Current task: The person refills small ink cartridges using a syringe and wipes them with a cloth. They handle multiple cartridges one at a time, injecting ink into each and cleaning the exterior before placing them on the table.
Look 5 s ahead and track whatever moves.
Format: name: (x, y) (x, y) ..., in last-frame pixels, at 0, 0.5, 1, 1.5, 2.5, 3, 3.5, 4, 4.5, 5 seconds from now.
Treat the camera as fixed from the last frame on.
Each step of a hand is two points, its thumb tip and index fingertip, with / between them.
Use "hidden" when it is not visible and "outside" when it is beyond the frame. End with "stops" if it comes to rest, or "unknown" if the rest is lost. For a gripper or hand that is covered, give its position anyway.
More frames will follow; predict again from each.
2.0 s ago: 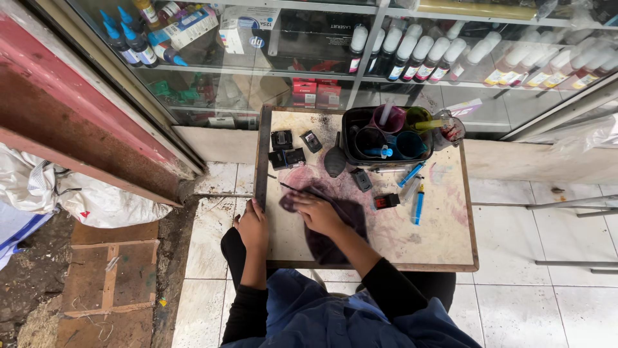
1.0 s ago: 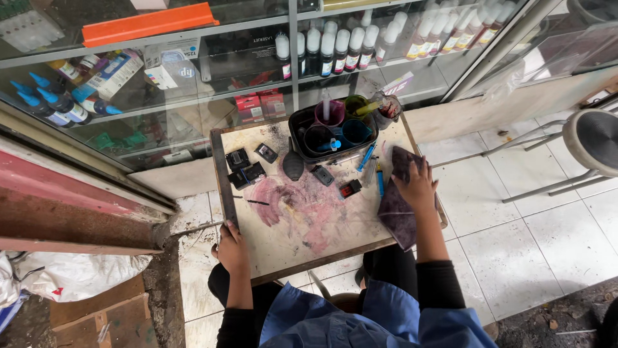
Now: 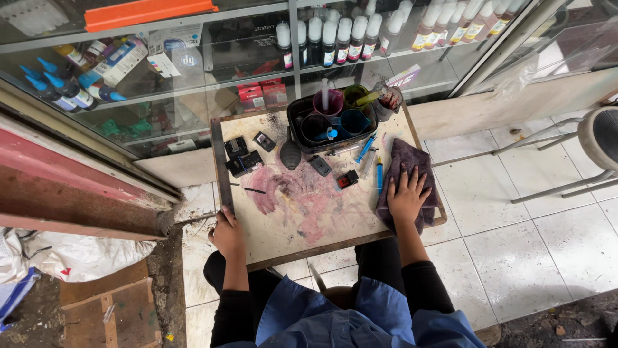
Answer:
blue ink syringe: (327, 134) (327, 134) (327, 134) (327, 133) (317, 123) (318, 124) (317, 123) (335, 111) (340, 113) (345, 131)
left hand: (226, 209)/(226, 214) (227, 209)/(225, 214) (242, 200)/(222, 197) (274, 192)/(259, 185) (319, 130)/(318, 131) (322, 131)/(317, 127) (321, 128)/(318, 124) (299, 138)/(290, 130) (242, 174)/(235, 173) (247, 179)/(230, 162)
right hand: (393, 180)/(404, 166) (392, 179)/(404, 168) (392, 180)/(403, 169) (331, 139)/(333, 126) (318, 125)/(323, 113) (317, 125)/(325, 115) (318, 122)/(324, 115) (342, 97)/(355, 95) (348, 95)/(358, 98) (361, 122)/(367, 120)

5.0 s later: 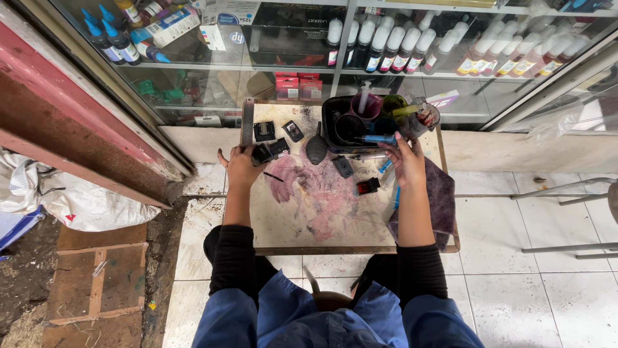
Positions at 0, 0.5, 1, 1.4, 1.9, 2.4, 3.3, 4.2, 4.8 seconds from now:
blue ink syringe: (379, 138) (372, 160) (392, 237) (397, 250) (393, 253) (395, 251) (389, 255) stops
black ink cartridge with blue label: (261, 153) (272, 188) (312, 217) (324, 226) (326, 229) stops
left hand: (269, 165)/(256, 145) (280, 201)/(268, 185) (319, 232)/(304, 208) (327, 235)/(317, 218) (331, 238)/(319, 222) stops
right hand: (397, 131)/(402, 132) (384, 163)/(379, 157) (440, 242)/(410, 235) (451, 260)/(419, 250) (445, 263)/(414, 255) (447, 262)/(415, 255) (437, 266)/(405, 256) (437, 265)/(411, 272) (437, 267)/(412, 274)

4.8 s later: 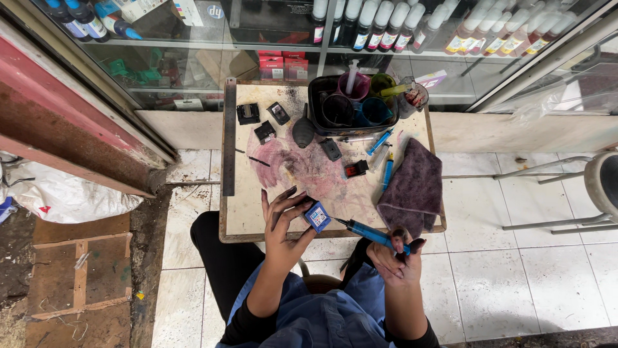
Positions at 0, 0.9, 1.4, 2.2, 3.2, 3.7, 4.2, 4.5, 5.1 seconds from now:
blue ink syringe: (376, 235) (393, 109) (352, 110) (350, 103) (347, 102) (346, 101) (347, 100) (346, 101) (370, 94)
black ink cartridge with blue label: (316, 216) (285, 180) (292, 179) stops
left hand: (317, 223)/(310, 208) (295, 192)/(278, 177) (298, 192)/(270, 163) (349, 113)/(347, 107) (348, 112)/(346, 107) (346, 112)/(345, 110) (347, 112)/(346, 111) (346, 112)/(345, 108) (314, 136)/(301, 120)
right hand: (425, 246)/(400, 254) (412, 102)/(400, 108) (359, 99)/(355, 102) (344, 99)/(344, 97) (343, 102)/(343, 99) (342, 102)/(345, 100) (341, 99)/(348, 100) (342, 99)/(348, 100) (377, 83)/(376, 88)

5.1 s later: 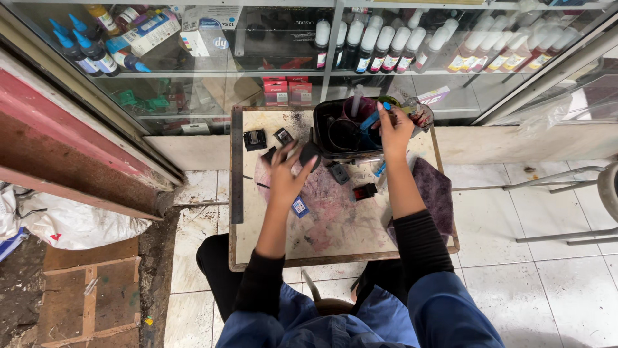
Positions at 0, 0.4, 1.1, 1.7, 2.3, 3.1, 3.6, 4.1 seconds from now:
blue ink syringe: (374, 117) (364, 126) (354, 146) (353, 149) (354, 169) (463, 221) (394, 239) (460, 234)
black ink cartridge with blue label: (299, 206) (298, 208) (298, 210) (286, 203) (296, 213) stops
left hand: (319, 162)/(307, 146) (299, 224)/(292, 198) (308, 224)/(291, 201) (288, 209)/(279, 196) (303, 227)/(285, 206) (297, 231)/(280, 211) stops
right hand: (380, 106)/(379, 110) (362, 122)/(368, 118) (354, 150)/(356, 141) (356, 158)/(356, 147) (351, 185)/(354, 171) (485, 229)/(471, 222) (391, 258)/(389, 243) (484, 244)/(468, 236)

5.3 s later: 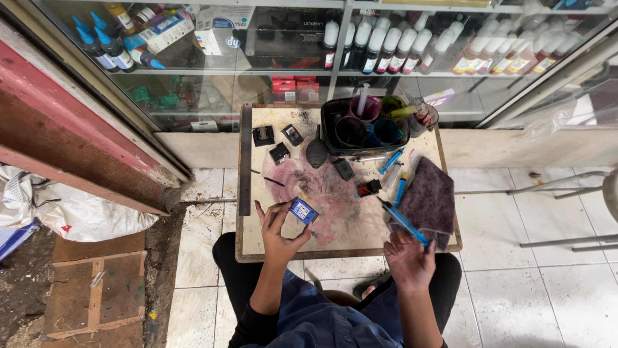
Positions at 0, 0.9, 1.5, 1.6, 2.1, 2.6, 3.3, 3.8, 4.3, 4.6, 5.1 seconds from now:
blue ink syringe: (407, 224) (394, 227) (371, 235) (370, 235) (370, 236) (373, 238) (374, 238) (371, 238) stops
black ink cartridge with blue label: (303, 211) (297, 210) (312, 215) (312, 216) (312, 217) (314, 218) (315, 220) (316, 221) (316, 221) stops
left hand: (309, 225)/(294, 205) (304, 220)/(290, 201) (318, 226)/(304, 205) (317, 226)/(304, 206) (318, 228)/(305, 206) (320, 229)/(307, 207) (320, 231)/(307, 210) (321, 231)/(307, 210) (322, 231)/(309, 211) (323, 232)/(311, 213) (325, 233)/(314, 213)
right hand: (433, 241)/(416, 241) (425, 243)/(404, 239) (403, 246)/(386, 239) (401, 244)/(386, 239) (403, 249)/(388, 240) (406, 248)/(390, 241) (407, 251)/(391, 242) (404, 248)/(388, 242) (400, 250)/(382, 245) stops

